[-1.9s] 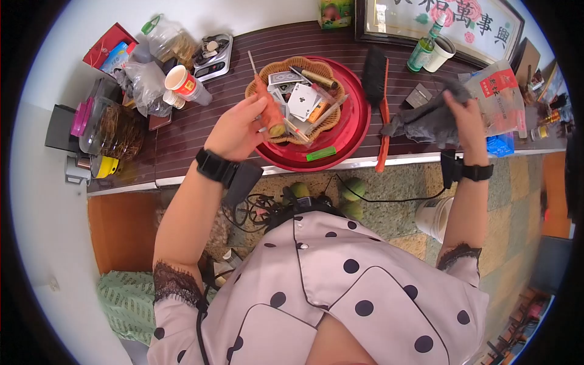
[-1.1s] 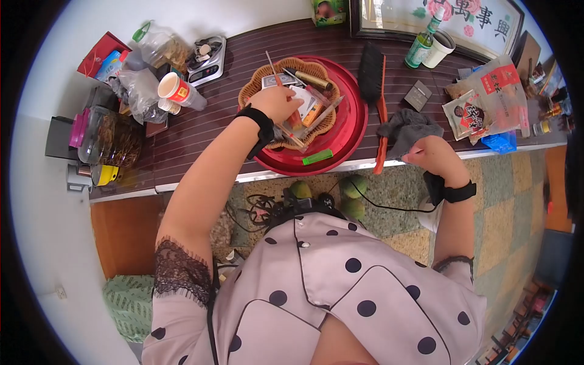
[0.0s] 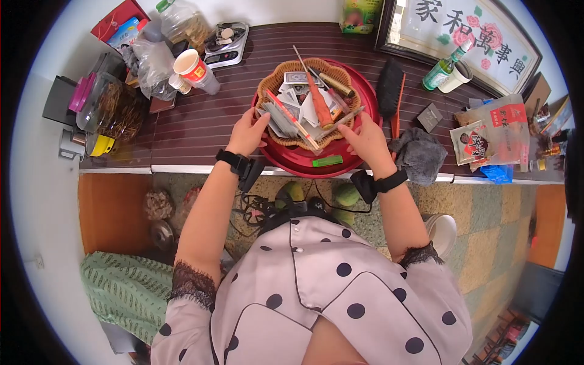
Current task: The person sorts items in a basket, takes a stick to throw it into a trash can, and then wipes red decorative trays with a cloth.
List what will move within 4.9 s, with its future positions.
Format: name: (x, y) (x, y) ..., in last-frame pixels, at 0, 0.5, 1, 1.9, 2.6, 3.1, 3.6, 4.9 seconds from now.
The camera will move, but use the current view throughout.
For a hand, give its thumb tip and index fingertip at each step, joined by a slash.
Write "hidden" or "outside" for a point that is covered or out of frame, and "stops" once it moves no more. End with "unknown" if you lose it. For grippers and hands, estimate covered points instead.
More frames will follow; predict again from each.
orange-handled screwdriver: (315, 92) (315, 92) (323, 89) (318, 80) stops
chopsticks in red wrapper: (292, 120) (292, 120) (292, 120) (350, 107) (371, 114) (363, 117) (353, 122) (353, 122)
stack of playing cards: (280, 120) (280, 120) (280, 120) (292, 120) (291, 120) (277, 122) (267, 110) (264, 112)
left hand: (267, 114)/(262, 110) (266, 136)/(280, 91) (277, 126)/(303, 104) (275, 122)/(302, 88) (279, 127)/(294, 112) (276, 124)/(290, 106) (262, 122)/(276, 86) (147, 99)/(160, 92)
right hand: (340, 127)/(354, 120) (328, 123)/(321, 101) (341, 107)/(336, 106) (371, 114)/(377, 122) (375, 139)/(381, 132) (306, 144)/(328, 125) (283, 135)/(292, 111) (289, 97)/(277, 91)

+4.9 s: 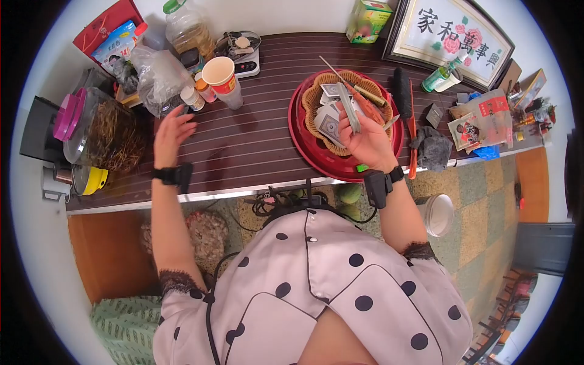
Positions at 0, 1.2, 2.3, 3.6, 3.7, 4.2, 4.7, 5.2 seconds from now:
stack of playing cards: (331, 126) (344, 133) (342, 137) (352, 137) (354, 136) (351, 131) (338, 129) (338, 124)
left hand: (171, 116)/(181, 107) (329, 133)/(347, 115) (334, 143)/(358, 119) (352, 140)/(359, 126) (356, 141)/(360, 123) (359, 149)/(357, 112) (334, 146)/(348, 114) (342, 117)/(347, 84)
right hand: (359, 112)/(341, 105) (360, 130)/(362, 117) (349, 132)/(349, 125) (365, 135)/(369, 118) (364, 136)/(368, 121) (344, 94)/(341, 92) (340, 102)/(338, 100) (351, 103)/(352, 96)

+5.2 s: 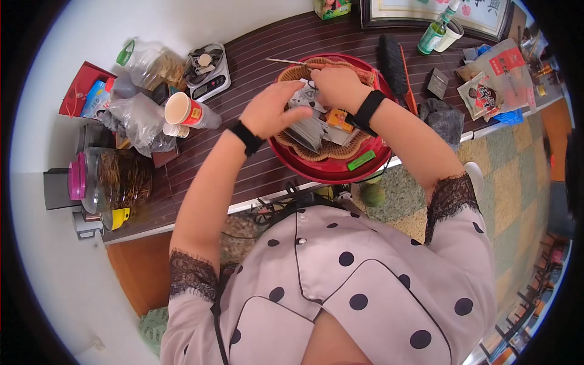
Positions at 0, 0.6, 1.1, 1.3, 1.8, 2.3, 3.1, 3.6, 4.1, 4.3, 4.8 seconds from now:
stack of playing cards: (307, 131) (307, 131) (307, 131) (307, 131) (304, 130) (301, 129) stops
blue-backed playing card: hidden hidden hidden hidden hidden hidden hidden hidden (312, 158) (310, 156) (301, 101)
left hand: (307, 122)/(304, 81) (308, 111)/(312, 80) (297, 99)/(302, 85) (301, 105)/(307, 91) (293, 144)/(313, 88) (294, 143)/(307, 111) (276, 130)/(296, 110) (283, 134)/(304, 103) (310, 151)/(318, 121) (309, 151)/(315, 119) (303, 144)/(303, 112)
right hand: (323, 96)/(323, 88) (329, 100)/(333, 93) (321, 90)/(327, 83) (319, 99)/(321, 93) (318, 122)/(310, 110) (299, 149)/(316, 120) (305, 148)/(304, 114) (341, 123)/(336, 111) (336, 147)/(341, 134) (319, 160)/(325, 146) (314, 109)/(312, 106)

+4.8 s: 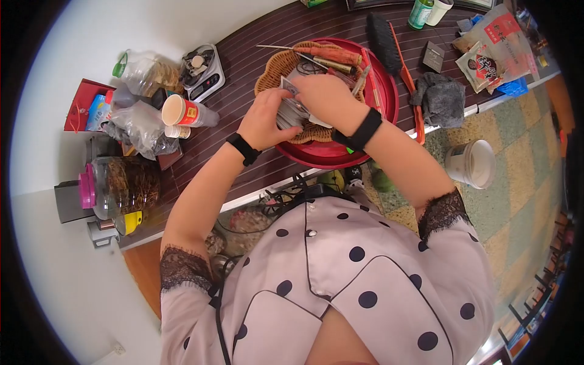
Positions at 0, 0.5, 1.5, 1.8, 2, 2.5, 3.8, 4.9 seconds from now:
orange-handled screwdriver: (315, 51) (315, 51) (315, 51) (312, 50) (303, 50) (315, 51) (303, 49) (313, 75)
stack of playing cards: (290, 114) (289, 109) (284, 102) stops
left hand: (296, 130)/(292, 98) (297, 129)/(278, 74) (294, 116)/(265, 74) (270, 119)/(254, 93) (265, 130)/(249, 106) (266, 147)/(242, 120) (272, 158)/(251, 127) (280, 157)/(261, 123)
right hand: (302, 94)/(301, 91) (293, 99)/(294, 93) (317, 89)/(314, 73) (358, 84)/(356, 85) (330, 70)/(328, 71) (377, 65)/(385, 59) (318, 78)/(317, 62) (321, 105)/(335, 97)

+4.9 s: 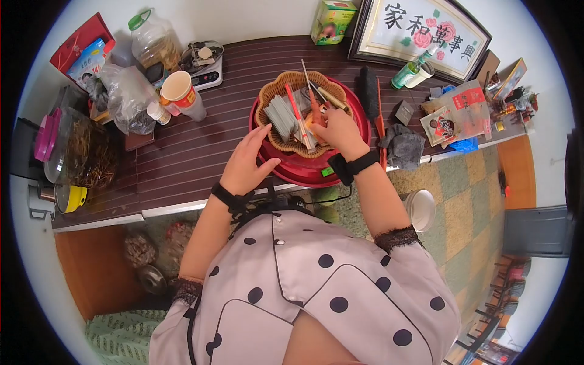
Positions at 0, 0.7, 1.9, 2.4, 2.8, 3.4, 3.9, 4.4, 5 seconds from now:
chopsticks in red wrapper: (298, 114) (300, 106) (410, 328) (442, 344) (466, 335) outside outside outside outside
left hand: (276, 161)/(269, 126) (272, 164)/(262, 125) (405, 241)/(426, 222) (458, 282)/(472, 276) (485, 273)/(494, 272) (489, 302)/(494, 303) (464, 349)/(465, 352) outside outside
right hand: (315, 128)/(326, 125) (312, 137)/(320, 119) (395, 320)/(392, 320) (434, 341)/(432, 339) (461, 330)/(461, 328) (428, 363)/(426, 363) outside outside outside

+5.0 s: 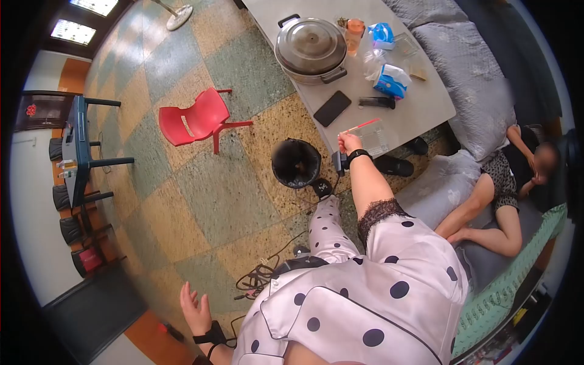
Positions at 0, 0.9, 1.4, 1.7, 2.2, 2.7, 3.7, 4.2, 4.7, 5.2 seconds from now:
left hand: (205, 298)/(187, 283) (236, 364)/outside outside outside outside outside outside outside stops
right hand: (339, 131)/(339, 137) (298, 201)/(305, 193) (249, 339)/(250, 335) (263, 354)/(262, 351) outside outside outside outside outside outside

